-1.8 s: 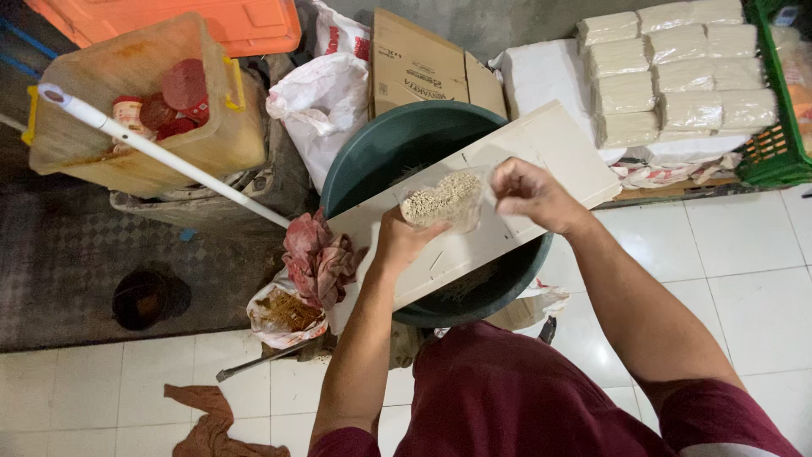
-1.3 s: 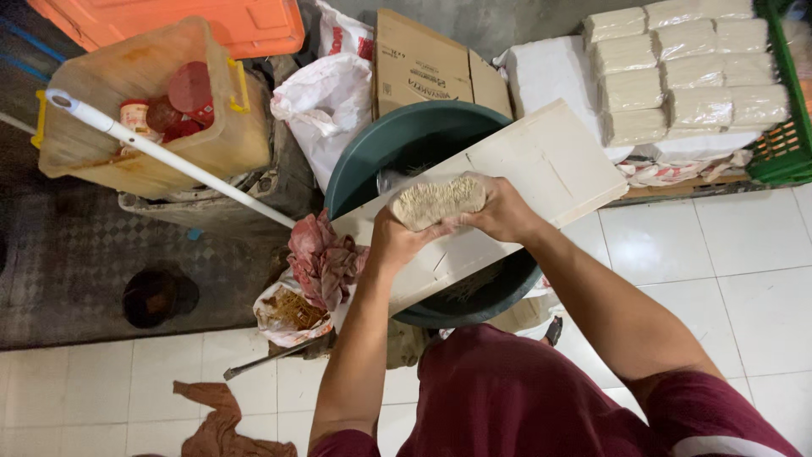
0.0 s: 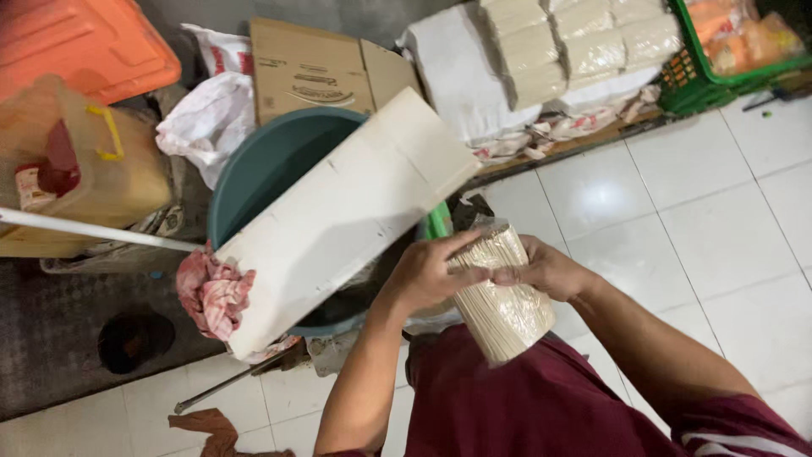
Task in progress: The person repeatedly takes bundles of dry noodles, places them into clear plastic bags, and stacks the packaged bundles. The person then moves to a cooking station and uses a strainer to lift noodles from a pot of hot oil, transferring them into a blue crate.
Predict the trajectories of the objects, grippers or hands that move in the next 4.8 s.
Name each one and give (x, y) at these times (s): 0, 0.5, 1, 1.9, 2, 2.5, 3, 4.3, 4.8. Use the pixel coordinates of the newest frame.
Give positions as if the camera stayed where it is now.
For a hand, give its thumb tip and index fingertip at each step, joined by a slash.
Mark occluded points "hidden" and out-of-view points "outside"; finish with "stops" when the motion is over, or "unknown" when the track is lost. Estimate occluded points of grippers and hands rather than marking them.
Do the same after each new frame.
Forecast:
plastic-wrapped bundle of dry noodles: (500, 294) (570, 344) (662, 216) (562, 112) (548, 105) (538, 87) (535, 79) (538, 90) (538, 90)
left hand: (488, 277)/(480, 234) (551, 284)/(529, 264) (619, 226)/(608, 224) (543, 112)/(509, 130) (532, 102)/(502, 120) (525, 93)/(500, 101) (525, 88)/(503, 94) (542, 133)/(511, 128) (572, 241)/(544, 220)
right hand: (494, 280)/(476, 255) (571, 296)/(559, 281) (702, 198)/(679, 202) (584, 101)/(574, 109) (567, 97)/(556, 108) (549, 106)/(562, 98) (542, 101)/(533, 83) (577, 123)/(578, 105) (663, 216)/(668, 194)

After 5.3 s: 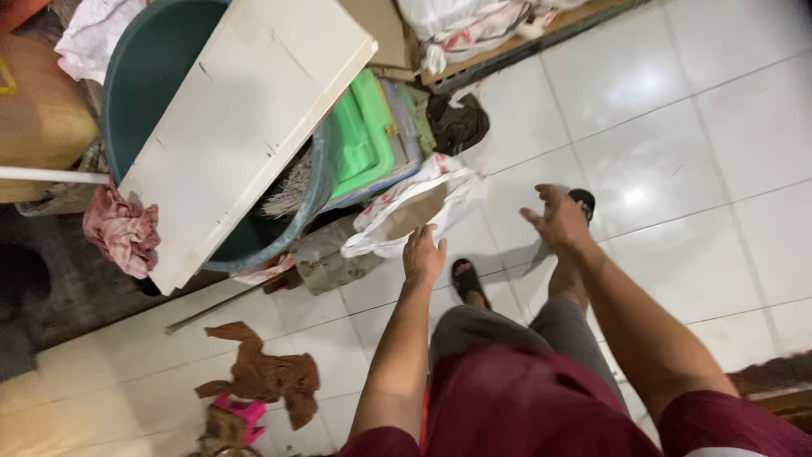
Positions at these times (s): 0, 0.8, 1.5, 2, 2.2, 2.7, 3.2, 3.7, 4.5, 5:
dry noodle bundle in clear plastic bag: hidden hidden hidden hidden (424, 210) (378, 317) (342, 287) (160, 177) (149, 166) (146, 165)
white sack with red print: (414, 209) (417, 222) (426, 214) (425, 220) (409, 228) stops
left hand: (446, 242)/(436, 227) (429, 224)/(432, 235) (430, 197)/(421, 195) (443, 199)/(438, 197) (430, 219)/(422, 211) (346, 305)/(351, 278) (304, 285)/(327, 248) (173, 194)/(134, 163) (154, 202)/(88, 136) (136, 178)/(123, 141)
right hand: (523, 212)/(541, 189) (460, 195)/(476, 178) (466, 176)/(470, 173) (468, 186)/(476, 182) (462, 198)/(472, 179) (387, 307)/(389, 282) (341, 271)/(358, 245) (189, 199)/(154, 147) (181, 190)/(152, 134) (171, 199)/(147, 129)

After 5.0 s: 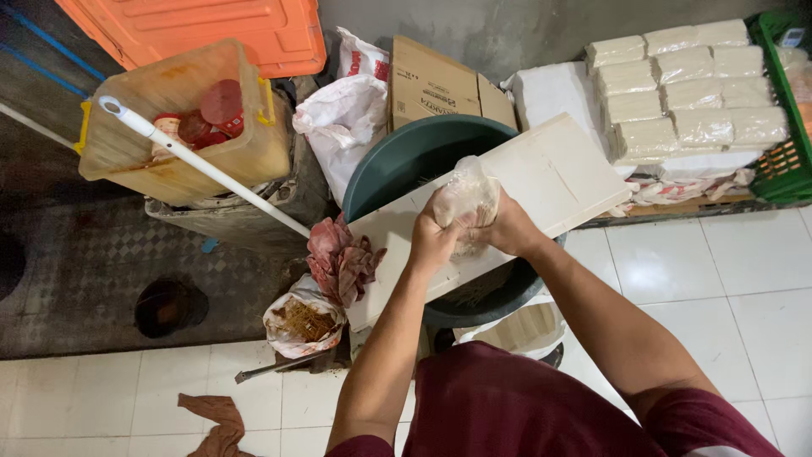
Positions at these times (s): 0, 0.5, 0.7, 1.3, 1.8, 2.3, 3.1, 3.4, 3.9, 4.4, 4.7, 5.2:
dry noodle bundle in clear plastic bag: (466, 207) (466, 206) (470, 200) (472, 215) (450, 205) (448, 206) (444, 210) (442, 213) (450, 212) (453, 212) (451, 209) (455, 190)
left hand: (476, 214)/(460, 186) (468, 207)/(462, 185) (474, 203)/(465, 174) (479, 246)/(458, 196) (464, 230)/(432, 183) (455, 221)/(442, 191) (451, 228)/(427, 183) (445, 226)/(431, 198) (454, 221)/(445, 192) (451, 229)/(439, 205) (454, 230)/(437, 198) (453, 204)/(448, 179)
right hand: (462, 237)/(468, 183) (466, 220)/(472, 185) (481, 213)/(479, 185) (469, 236)/(464, 204) (456, 221)/(460, 190) (451, 229)/(451, 198) (454, 225)/(453, 191) (452, 224)/(452, 200) (459, 228)/(458, 189) (455, 226)/(456, 198) (456, 222)/(451, 193) (460, 204)/(456, 179)

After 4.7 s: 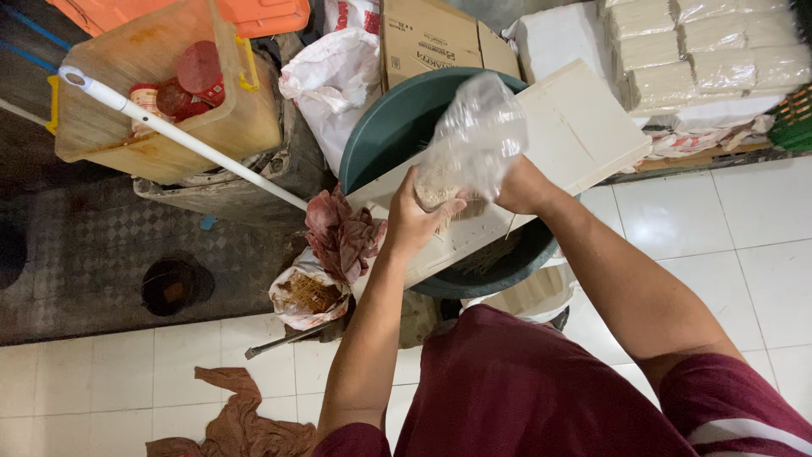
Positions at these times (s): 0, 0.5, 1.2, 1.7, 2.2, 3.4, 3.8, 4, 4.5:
dry noodle bundle in clear plastic bag: (457, 178) (460, 156) (436, 161) (492, 227) (469, 183) (455, 175) (458, 173) (452, 181) (455, 168)
long white board: (495, 175) (495, 175) (495, 175) (495, 175) (495, 175) (478, 178) (485, 173) stops
left hand: (460, 200)/(441, 166) (458, 172)/(452, 145) (417, 166)/(416, 148) (470, 226)/(469, 204) (466, 210)/(447, 176) (337, 237)/(312, 233) (409, 219)/(371, 180) (437, 196)/(429, 161) (453, 178)/(437, 158)
right hand: (462, 192)/(456, 160) (465, 171)/(461, 144) (443, 197)/(438, 169) (493, 219)/(482, 194) (466, 198)/(468, 171) (451, 192)/(455, 167) (453, 195)/(453, 167) (465, 197)/(458, 163) (468, 168)/(467, 143)

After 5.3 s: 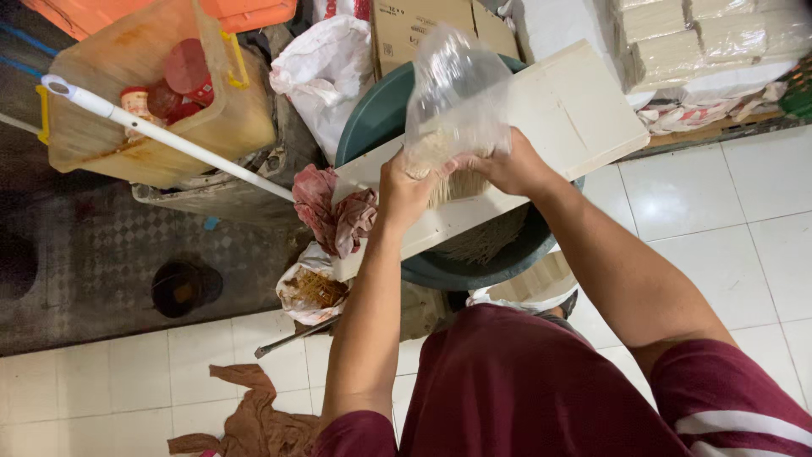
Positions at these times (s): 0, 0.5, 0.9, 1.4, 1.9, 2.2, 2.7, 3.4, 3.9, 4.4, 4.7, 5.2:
dry noodle bundle in clear plastic bag: (453, 157) (446, 159) (448, 159) (497, 284) (497, 260) (453, 151) (438, 159) (431, 164) (439, 166) (436, 148) (499, 231) (479, 140)
left hand: (451, 163)/(433, 136) (451, 171)/(432, 147) (449, 170)/(442, 151) (472, 244)/(475, 273) (505, 254)/(490, 216) (460, 159)/(442, 126) (445, 170)/(432, 146) (433, 174)/(421, 155) (443, 165)/(429, 153) (432, 159)/(426, 144) (447, 215)/(454, 207) (446, 149)/(447, 128)
right hand: (455, 163)/(451, 139) (452, 171)/(451, 139) (453, 171)/(447, 149) (515, 243)/(497, 250) (497, 237)/(491, 208) (462, 155)/(465, 117) (449, 171)/(443, 134) (442, 178)/(438, 141) (451, 179)/(453, 143) (446, 160)/(448, 135) (507, 238)/(481, 207) (474, 145)/(470, 121)

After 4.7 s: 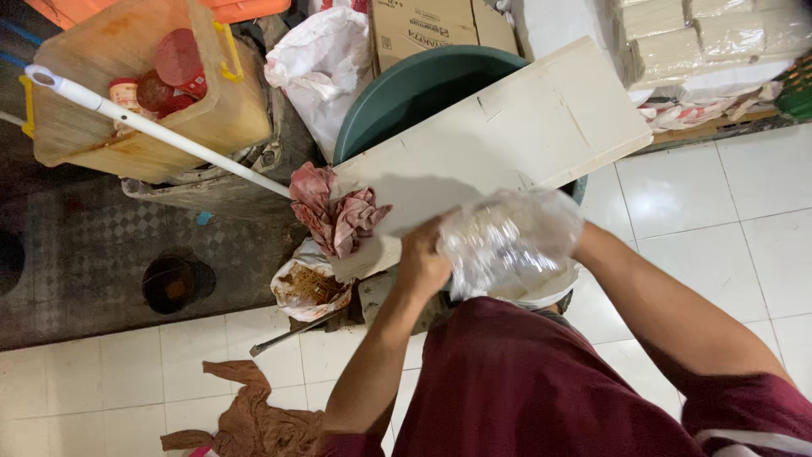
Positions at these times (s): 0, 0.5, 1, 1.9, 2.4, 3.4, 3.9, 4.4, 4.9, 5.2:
dry noodle bundle in clear plastic bag: (501, 235) (481, 142) (468, 175) (432, 160) (449, 167) (456, 163) (486, 260) (494, 284) (451, 156) (449, 152)
left hand: (449, 219)/(456, 210) (447, 151)/(448, 130) (444, 185)/(437, 160) (439, 184)/(418, 156) (458, 179)/(436, 147) (462, 176)/(440, 141) (440, 211)/(459, 210) (492, 285)/(487, 270) (452, 173)/(433, 142) (454, 171)/(435, 144)
right hand: (508, 241)/(482, 210) (475, 147)/(471, 123) (470, 179)/(462, 153) (462, 178)/(452, 142) (463, 174)/(462, 142) (461, 178)/(453, 145) (503, 191)/(479, 200) (510, 267)/(494, 252) (459, 178)/(456, 152) (453, 181)/(457, 131)

